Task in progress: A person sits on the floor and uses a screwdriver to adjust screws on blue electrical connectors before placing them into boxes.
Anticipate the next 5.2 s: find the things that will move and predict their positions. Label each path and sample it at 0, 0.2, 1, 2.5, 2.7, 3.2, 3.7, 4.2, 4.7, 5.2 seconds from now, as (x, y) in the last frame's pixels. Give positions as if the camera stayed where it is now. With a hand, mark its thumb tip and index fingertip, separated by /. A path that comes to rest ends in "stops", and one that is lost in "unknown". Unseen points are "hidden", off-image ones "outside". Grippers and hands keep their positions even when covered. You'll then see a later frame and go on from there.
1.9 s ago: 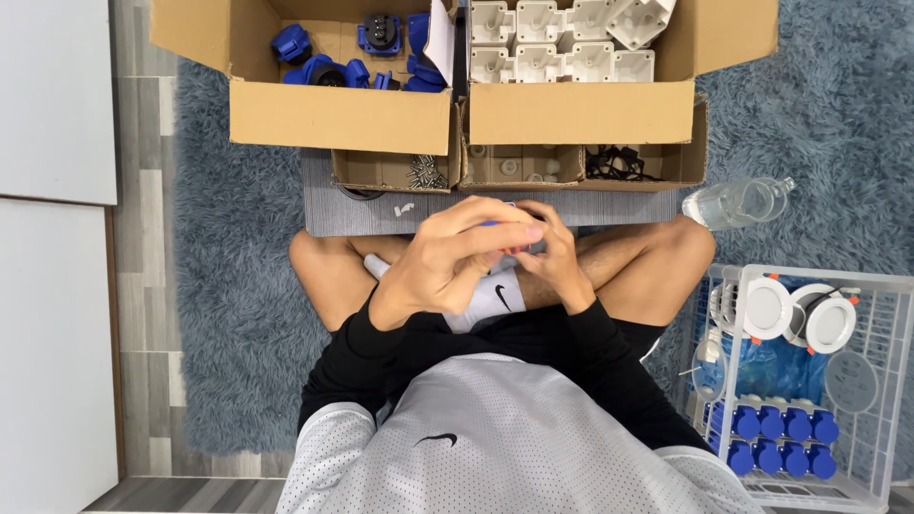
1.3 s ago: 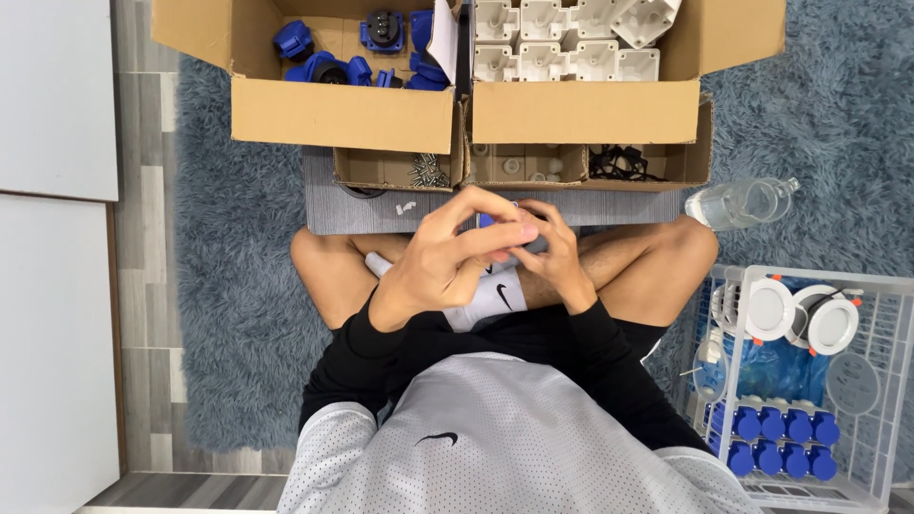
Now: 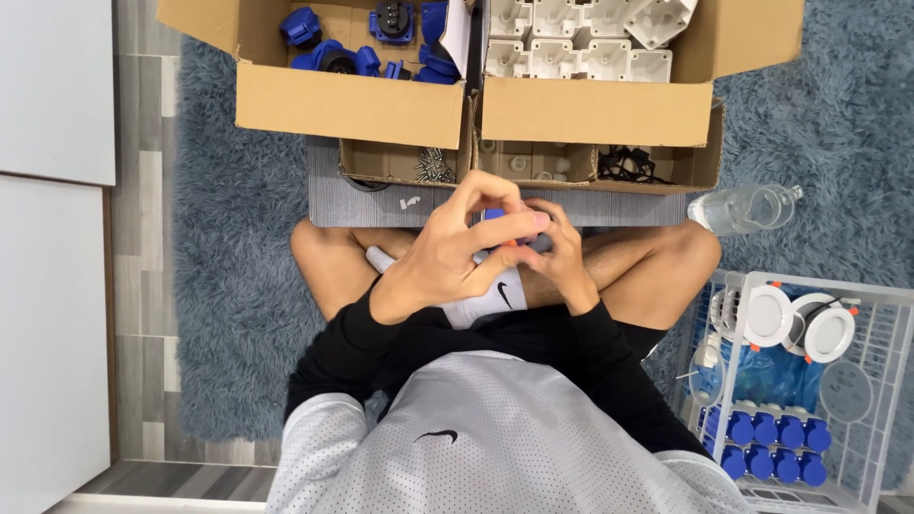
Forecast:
orange-handled screwdriver: (520, 236) (518, 235) (518, 237) (339, 190) (328, 206) (308, 254) (354, 299) (364, 290) (365, 259) (339, 239)
small metal screw: hidden hidden hidden hidden (412, 156) (413, 168) (505, 251) (518, 256) (515, 256) (479, 229)
left hand: (533, 256)/(547, 223) (512, 250)/(543, 237) (510, 240)/(541, 232) (373, 186)/(305, 188) (360, 202)/(267, 219) (341, 250)/(226, 283) (390, 312)/(254, 308) (401, 308)/(269, 291) (403, 277)/(290, 237) (381, 257)/(254, 222)
right hand: (508, 243)/(523, 216) (512, 243)/(523, 213) (511, 242)/(522, 213) (509, 243)/(528, 213) (509, 242)/(528, 215) (506, 241)/(532, 204) (513, 255)/(494, 240) (515, 261)/(518, 252) (509, 266)/(520, 258) (482, 238)/(481, 230)

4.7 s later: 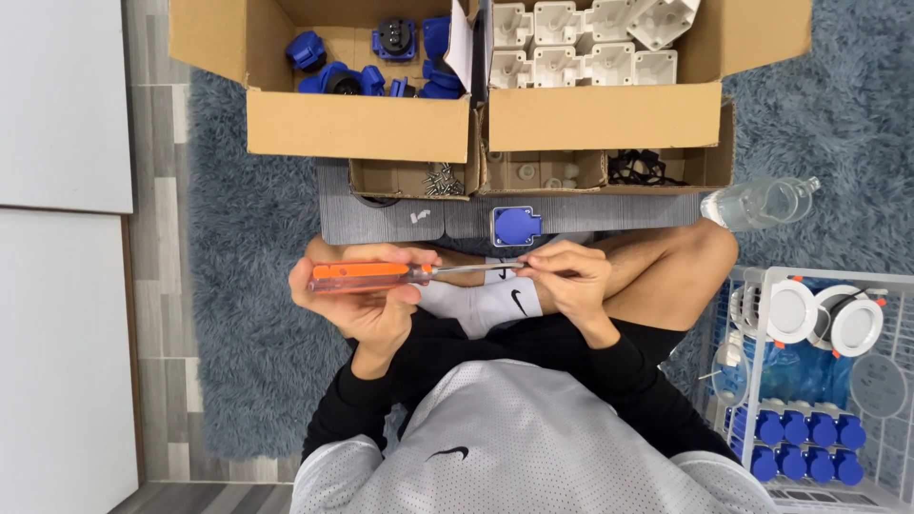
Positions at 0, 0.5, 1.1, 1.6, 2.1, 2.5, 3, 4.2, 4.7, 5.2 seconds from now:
orange-handled screwdriver: (371, 276) (344, 257) (393, 214) (459, 206) (493, 194) (493, 197) (490, 201) (501, 201) stops
small metal screw: (521, 264) (484, 240) (472, 215) hidden hidden hidden hidden hidden hidden hidden
left hand: (410, 291)/(297, 257) (387, 272)/(260, 245) (445, 236)/(359, 193) (497, 232)/(455, 174) (497, 206)/(519, 161) (499, 213)/(518, 164) (507, 221)/(514, 167) (501, 207)/(524, 166) (506, 218)/(519, 164) (516, 217)/(517, 166)
right hand: (516, 273)/(526, 265) (487, 246)/(486, 238) (491, 249)/(501, 254) stops

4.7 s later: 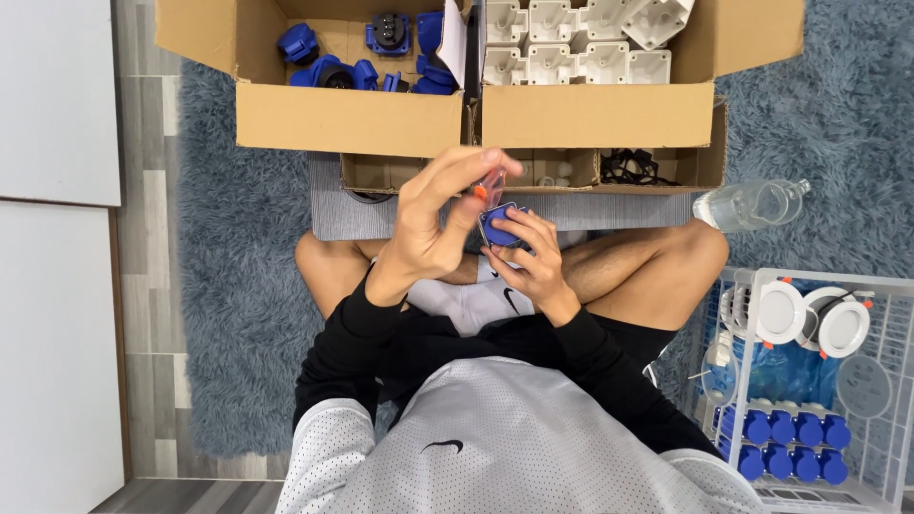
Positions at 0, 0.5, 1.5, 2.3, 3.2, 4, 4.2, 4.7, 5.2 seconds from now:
left hand: (493, 206)/(505, 152) (503, 206)/(504, 154) (492, 200)/(506, 160) (503, 210)/(508, 163) (481, 203)/(511, 172) (491, 207)/(501, 166) (486, 209)/(506, 173) (505, 223)/(508, 172) (505, 217)/(507, 172)

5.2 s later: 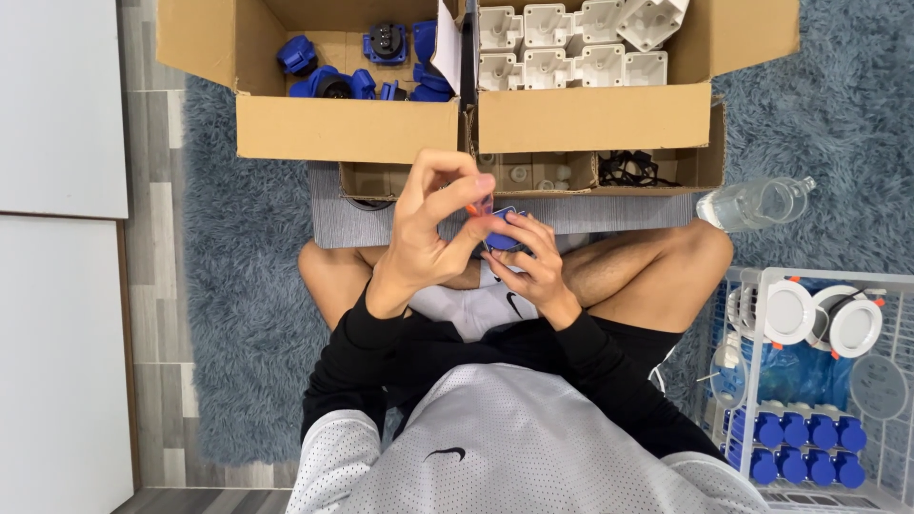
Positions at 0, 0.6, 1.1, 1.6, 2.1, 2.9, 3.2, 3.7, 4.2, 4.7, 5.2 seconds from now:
blue and white electrical connector: (504, 230) (501, 227) (500, 226) (502, 227) (500, 227) (517, 239) (532, 281) (506, 305) stops
left hand: (499, 220)/(499, 176) (483, 207)/(508, 170) (492, 209)/(506, 162) (502, 215)/(492, 156) (480, 249)/(446, 209) (490, 312)/(506, 327) (482, 328)/(505, 326) (500, 306)/(506, 273) (488, 294)/(499, 265) (507, 330)/(503, 278) (494, 301)/(500, 275)
right hand: (484, 251)/(493, 256) (484, 249)/(493, 254) (484, 248)/(494, 253) (483, 249)/(492, 253) (484, 245)/(494, 250) (498, 250)/(532, 210) (518, 296)/(540, 252) (500, 329)/(510, 291) (508, 322)/(518, 274) (527, 307)/(521, 269) (515, 326)/(518, 279)

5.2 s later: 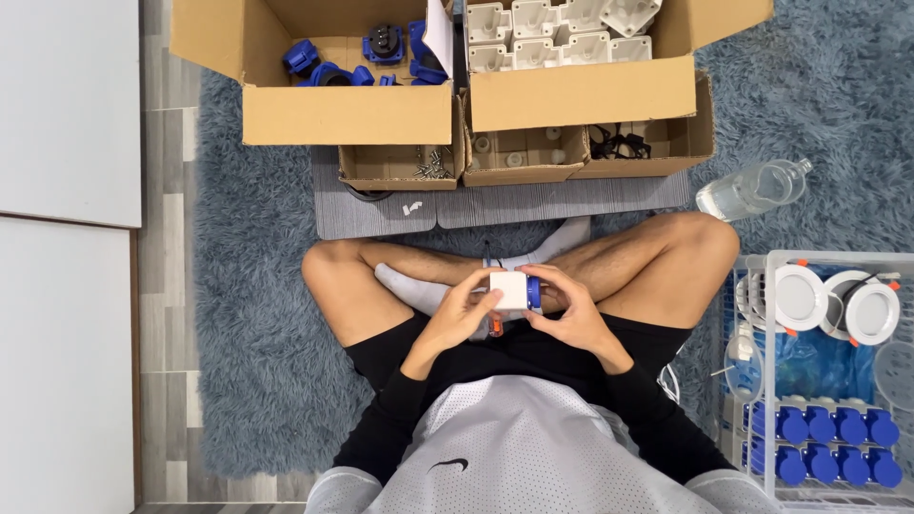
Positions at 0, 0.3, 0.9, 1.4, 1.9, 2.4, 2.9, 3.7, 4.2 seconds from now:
left hand: (498, 291)/(503, 268) (512, 312)/(508, 272) (497, 287)/(502, 261) (523, 318)/(517, 266) (513, 304)/(507, 263) (512, 311)/(500, 256) (518, 320)/(511, 270) (519, 313)/(513, 266) (510, 294)/(511, 258)
right hand: (520, 316)/(520, 268) (538, 288)/(525, 256) (517, 314)/(517, 276) (537, 284)/(527, 262) (525, 317)/(523, 266) (525, 314)/(526, 265) (529, 308)/(526, 259) (534, 311)/(529, 259) (526, 311)/(526, 272)

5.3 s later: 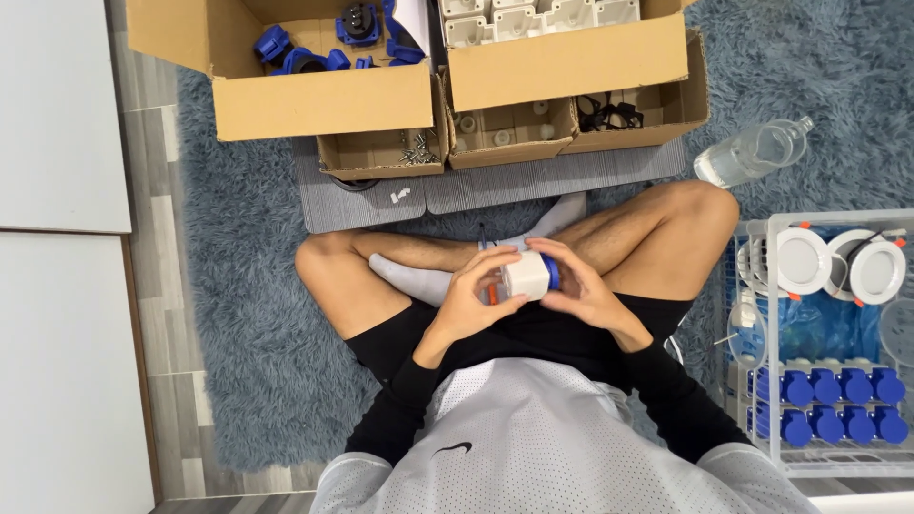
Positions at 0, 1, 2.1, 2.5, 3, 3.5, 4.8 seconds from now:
blue and white electrical connector: (530, 274) outside (813, 355) (840, 365) (808, 352) (778, 340) (779, 350)
left hand: (527, 300)/(521, 254) (495, 270)/(490, 249) (495, 266)/(486, 250) (484, 269)/(480, 255) (486, 267)/(481, 255) (487, 265)/(483, 252) (500, 256)/(493, 244)
right hand: (539, 295)/(530, 245) outside (792, 360)/(814, 336) (820, 348)/(842, 350) (816, 360)/(830, 368) (763, 343)/(781, 326) (757, 346)/(763, 336)

